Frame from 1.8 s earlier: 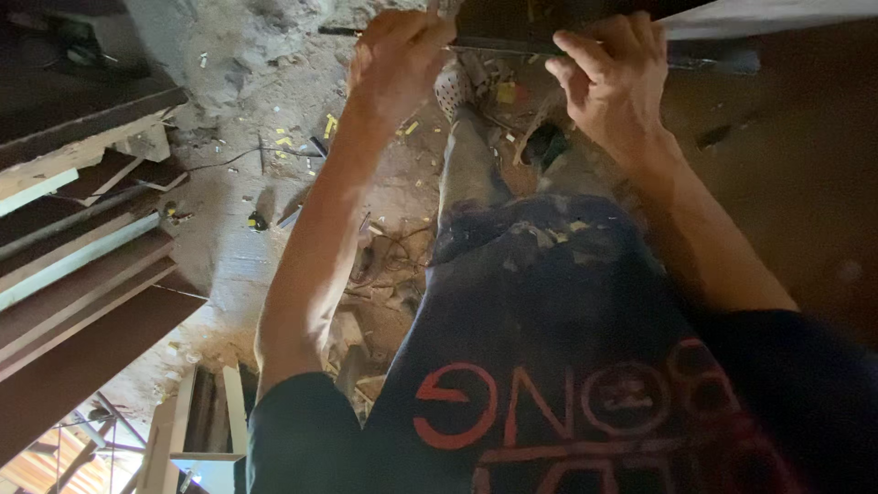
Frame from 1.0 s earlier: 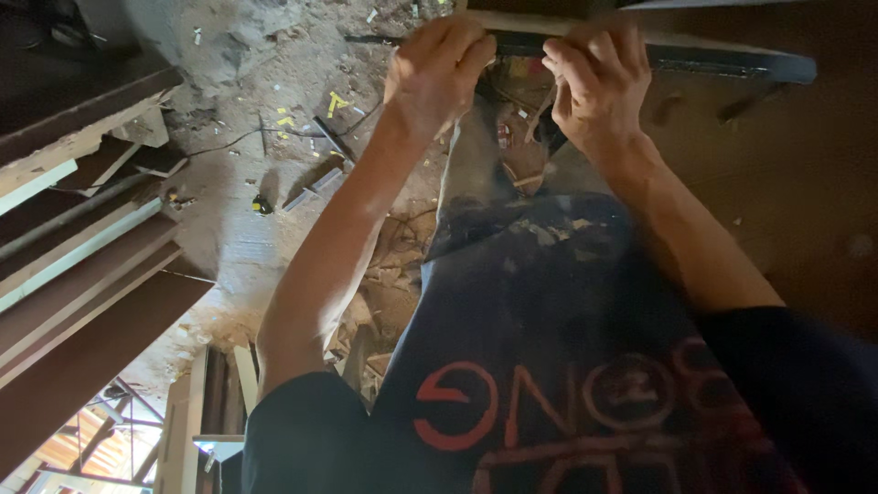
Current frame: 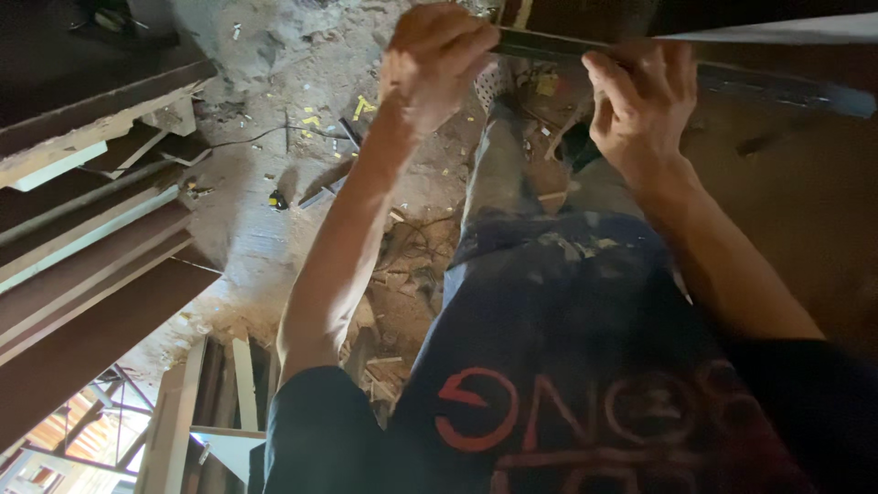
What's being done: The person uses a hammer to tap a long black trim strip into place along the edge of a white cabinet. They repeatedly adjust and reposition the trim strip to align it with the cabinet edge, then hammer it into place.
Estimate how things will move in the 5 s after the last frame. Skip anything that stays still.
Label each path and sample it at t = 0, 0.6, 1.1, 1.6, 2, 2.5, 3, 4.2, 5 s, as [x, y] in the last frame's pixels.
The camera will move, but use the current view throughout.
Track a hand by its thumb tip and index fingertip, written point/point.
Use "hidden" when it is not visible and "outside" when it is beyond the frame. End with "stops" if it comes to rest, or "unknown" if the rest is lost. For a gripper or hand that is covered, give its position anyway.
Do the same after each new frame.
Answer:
left hand: [499, 51]/[491, 42] [498, 59]/[494, 44] [507, 58]/[500, 35] [506, 56]/[492, 45] [502, 53]/[488, 50] [500, 48]/[490, 39] [500, 64]/[508, 51] [487, 48]/[498, 32] [645, 58]/[634, 57]
right hand: [606, 64]/[589, 60] [542, 50]/[535, 49] [549, 53]/[538, 50] [546, 55]/[546, 49] [549, 63]/[552, 52] [568, 55]/[567, 62] [548, 46]/[557, 45] [696, 66]/[709, 59] [747, 77]/[758, 76]

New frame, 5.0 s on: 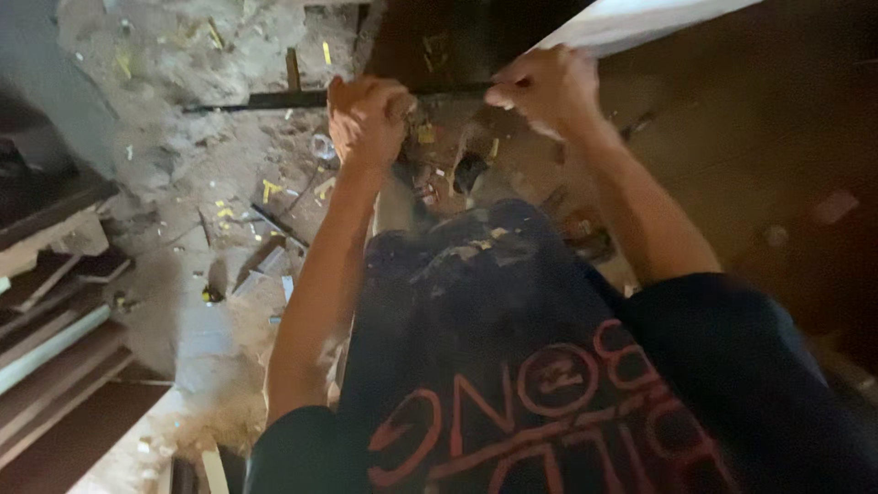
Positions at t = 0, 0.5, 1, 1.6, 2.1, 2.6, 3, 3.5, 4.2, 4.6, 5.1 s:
white panel with long black trim strip: [412, 95] [420, 91] [416, 94] [407, 106] [397, 135] [381, 135] [390, 142] [405, 146] [394, 169] [348, 187] [350, 184]
left hand: [408, 97]/[399, 99] [410, 91]/[404, 95] [415, 84]/[406, 88] [373, 74]/[330, 59] [322, 108]/[304, 105] [324, 110]/[308, 104] [307, 122]/[289, 116] [302, 124]/[301, 125] [298, 160]/[275, 153] [282, 201]/[297, 188] [318, 183]/[316, 177]
right hand: [489, 90]/[500, 87] [574, 66]/[576, 61] [523, 75]/[525, 70] [463, 83]/[469, 64] [385, 121]/[397, 102] [341, 114]/[354, 101] [389, 123]/[394, 111] [445, 142]/[449, 121] [434, 161]/[443, 148] [426, 198]/[435, 183] [414, 197]/[419, 184]

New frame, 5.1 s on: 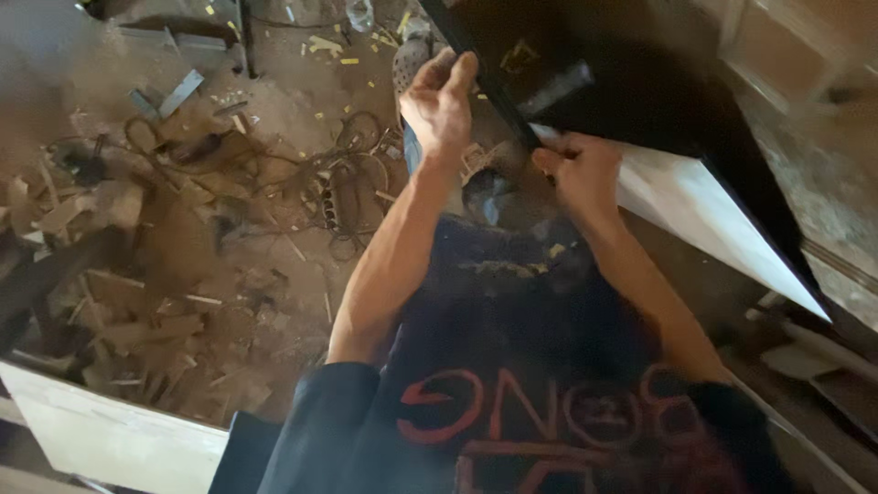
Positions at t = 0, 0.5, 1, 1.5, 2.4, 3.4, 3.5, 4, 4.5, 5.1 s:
white panel with long black trim strip: [491, 89] [495, 102] [498, 97] [509, 73] [487, 72] [492, 99] [498, 101] [508, 97] [471, 49] [494, 50]
left hand: [467, 60]/[456, 52] [428, 42]/[425, 68] [431, 35]/[430, 20] [445, 23]/[435, 14] [485, 57]/[471, 45] [487, 98]/[477, 84] [493, 101]/[480, 88] [496, 90]/[487, 83] [481, 94]/[447, 66] [536, 126]/[545, 120]
right hand: [537, 153]/[544, 147] [548, 157]/[556, 154] [555, 174]/[562, 155] [574, 158]/[576, 151] [535, 166]/[544, 150] [527, 132]/[531, 121] [527, 137]/[531, 124] [551, 161]/[553, 163] [560, 169]/[560, 158] [565, 156]/[573, 154]

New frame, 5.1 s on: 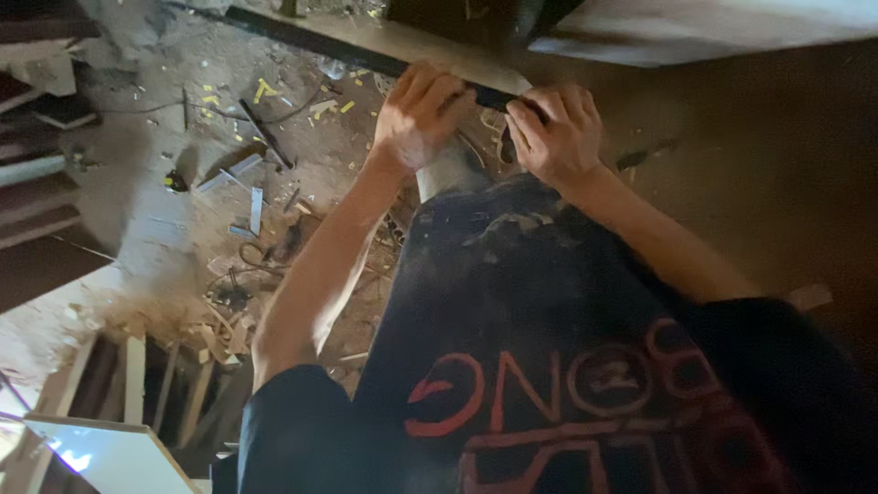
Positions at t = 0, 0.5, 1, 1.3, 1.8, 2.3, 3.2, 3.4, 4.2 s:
white panel with long black trim strip: [384, 60] [370, 44] [390, 57] [400, 53] [394, 49] [424, 62] [489, 84] [488, 83] [470, 56]
left hand: [471, 98]/[473, 89] [458, 83]/[466, 71] [461, 88]/[466, 86] [462, 87]/[473, 79] [460, 95]/[474, 78] [460, 97]/[471, 84] [440, 77]/[441, 71] [426, 84]/[445, 69] [358, 36]/[355, 19]
right hand: [511, 111]/[514, 105] [511, 88]/[517, 107] [543, 135]/[566, 100] [543, 109]/[547, 107] [518, 119]/[521, 95] [552, 120]/[547, 117] [538, 116]/[536, 100] [516, 123]/[514, 85] [401, 41]/[419, 36]

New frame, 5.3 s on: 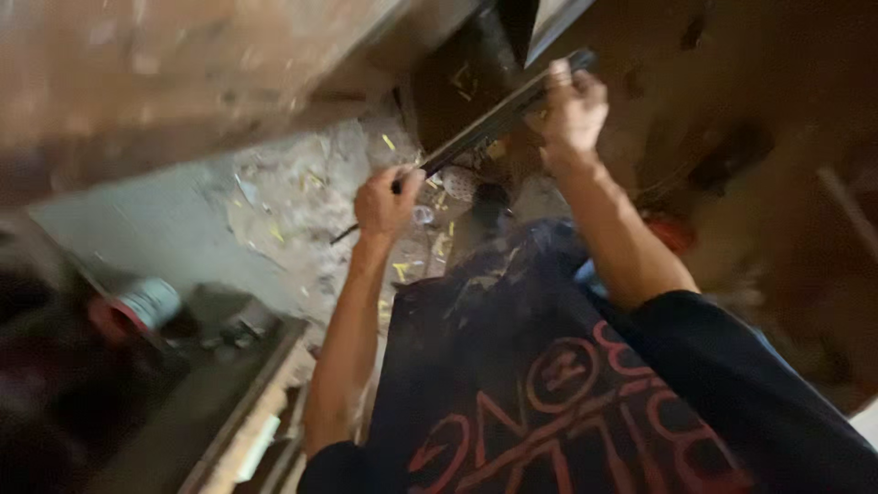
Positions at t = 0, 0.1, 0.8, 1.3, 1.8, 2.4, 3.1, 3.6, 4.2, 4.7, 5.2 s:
white panel with long black trim strip: [480, 126] [465, 133] [503, 110] [529, 88] [520, 134] [529, 128] [532, 126] [560, 112] [416, 67] [422, 153] [513, 129]
left hand: [418, 176]/[407, 168] [433, 163]/[417, 156] [440, 156]/[427, 154] [464, 133]/[453, 132] [475, 161]/[468, 151] [464, 161]/[462, 150] [469, 161]/[472, 157] [480, 168]/[472, 150] [530, 130]/[511, 129] [538, 134]/[518, 136] [474, 132]/[465, 131]
right hand: [558, 73]/[571, 67] [532, 76]/[543, 84] [582, 37]/[574, 59] [498, 110]/[493, 134] [524, 124]/[523, 142] [500, 146]/[505, 140] [501, 154]/[501, 146] [480, 163]/[493, 140] [346, 124]/[342, 120] [343, 152]/[339, 133] [527, 124]/[529, 110]

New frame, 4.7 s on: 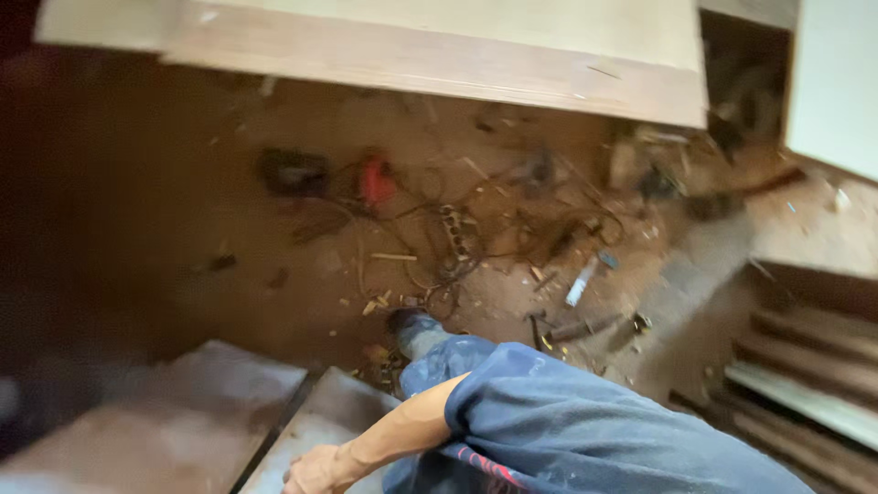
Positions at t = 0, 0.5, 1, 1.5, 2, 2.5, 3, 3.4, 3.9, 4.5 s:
white panel with long black trim strip: [322, 432] [331, 340] [342, 356] [339, 394] [341, 423] [341, 447] [339, 456] [335, 451] [329, 428] [313, 367]
left hand: [336, 326]/[340, 332] [330, 365]/[332, 364] [337, 362]/[343, 360] [371, 431]/[367, 427] [371, 441]/[369, 439] [380, 461]/[383, 454] [383, 460]/[394, 452] [381, 460]/[392, 452] [377, 452]/[388, 443] [347, 439]/[345, 436]
right hand: outside/[292, 493] [322, 343]/[315, 333] [332, 361]/[319, 344] [348, 418]/[338, 400] [368, 465]/[360, 448] [371, 479]/[358, 460] [372, 485]/[366, 482] [372, 479]/[370, 477] [369, 457]/[365, 461] [355, 433]/[346, 427]

